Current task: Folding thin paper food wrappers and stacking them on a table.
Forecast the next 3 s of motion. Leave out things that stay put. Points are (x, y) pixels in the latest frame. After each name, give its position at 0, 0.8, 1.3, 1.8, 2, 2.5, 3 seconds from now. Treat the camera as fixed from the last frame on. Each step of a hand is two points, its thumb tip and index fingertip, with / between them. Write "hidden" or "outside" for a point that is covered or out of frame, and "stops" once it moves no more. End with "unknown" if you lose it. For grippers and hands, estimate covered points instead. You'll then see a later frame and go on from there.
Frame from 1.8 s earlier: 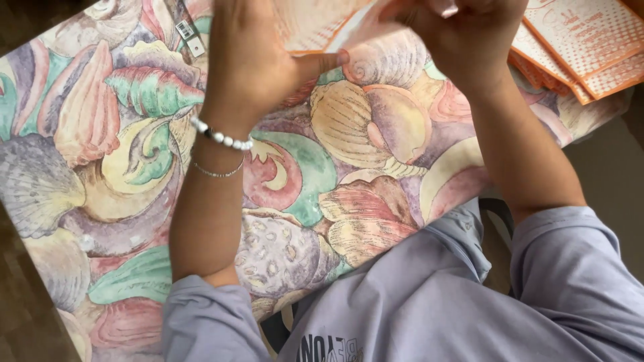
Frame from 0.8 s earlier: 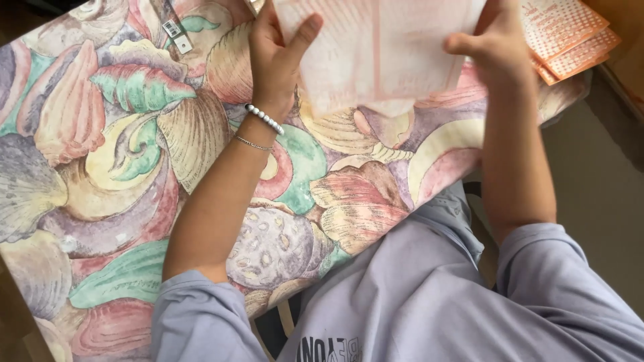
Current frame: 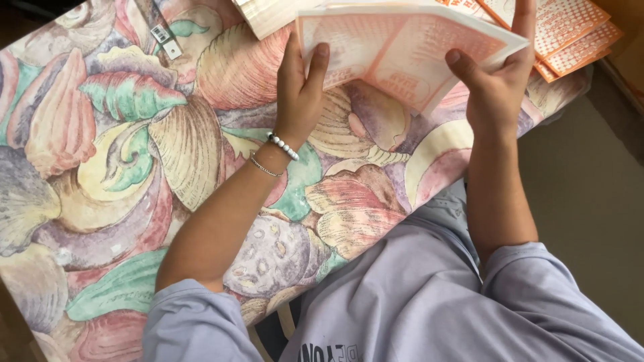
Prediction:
left hand: (324, 46)/(322, 45) (317, 43)/(315, 55) (312, 49)/(297, 21) (313, 49)/(294, 26) (315, 49)/(322, 43) (317, 48)/(324, 49) (317, 52)/(321, 57)
right hand: (451, 51)/outside (456, 49)/(497, 14) (445, 53)/(482, 21) (443, 53)/(475, 32) (439, 53)/(470, 28) (437, 55)/(471, 31) (434, 55)/(464, 36)

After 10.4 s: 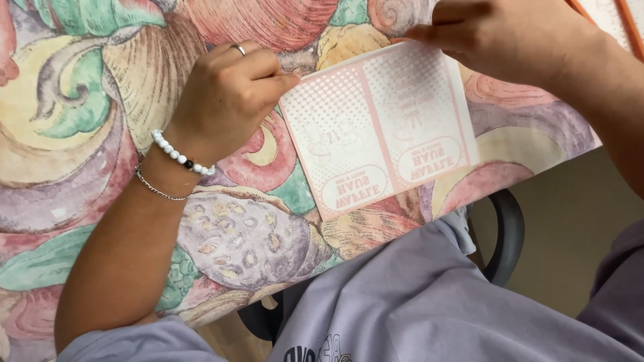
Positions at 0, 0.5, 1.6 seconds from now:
left hand: (288, 75)/(294, 81) (293, 78)/(290, 90) (289, 63)/(275, 81)
right hand: (462, 21)/(409, 30) (432, 44)/(408, 42) (367, 51)/(352, 24)

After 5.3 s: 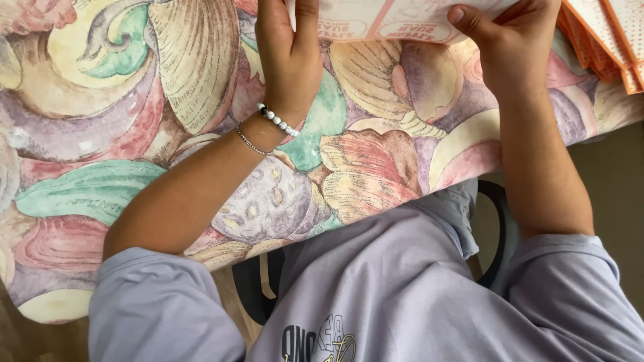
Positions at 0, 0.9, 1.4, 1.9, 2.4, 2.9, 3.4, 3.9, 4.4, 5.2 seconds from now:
thin orange-and-white Waffle Haus paper wrappers: hidden (399, 3) (392, 2) (408, 121) (395, 110) (396, 106) (397, 103) (397, 101) (397, 101) (398, 95)

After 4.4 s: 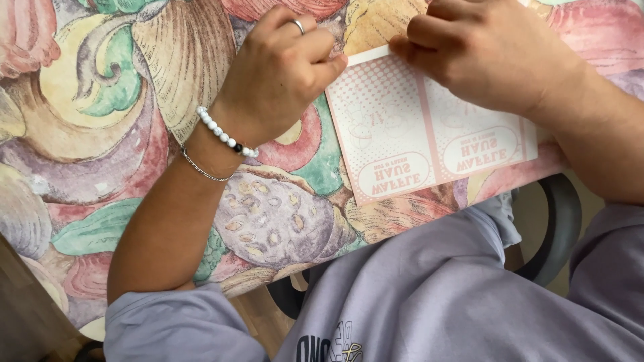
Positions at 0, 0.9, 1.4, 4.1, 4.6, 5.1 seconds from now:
thin orange-and-white Waffle Haus paper wrappers: (428, 116) (429, 110) (429, 110) (429, 101) (425, 105) (426, 108)
left hand: (343, 51)/(338, 61) (315, 60)/(313, 87) (319, 59)/(319, 90) (370, 86)/(370, 36) (363, 93)/(373, 37) (362, 104)/(381, 45)
right hand: (393, 47)/(425, 53) (399, 50)/(398, 45) (407, 53)/(372, 50) unknown

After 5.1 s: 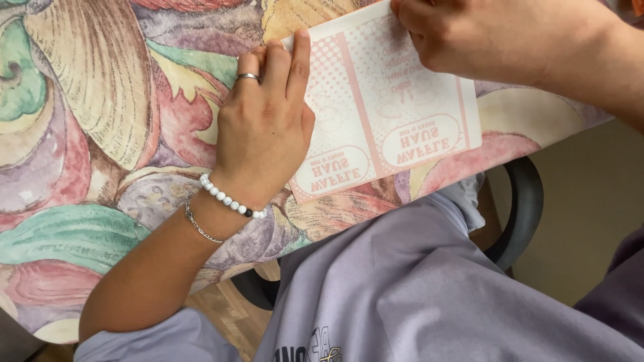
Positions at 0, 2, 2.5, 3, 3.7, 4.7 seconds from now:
left hand: (297, 98)/(304, 33) (292, 75)/(330, 10) (293, 61)/(337, 15) (310, 73)/(340, 16) (291, 62)/(305, 38) (278, 77)/(286, 54)

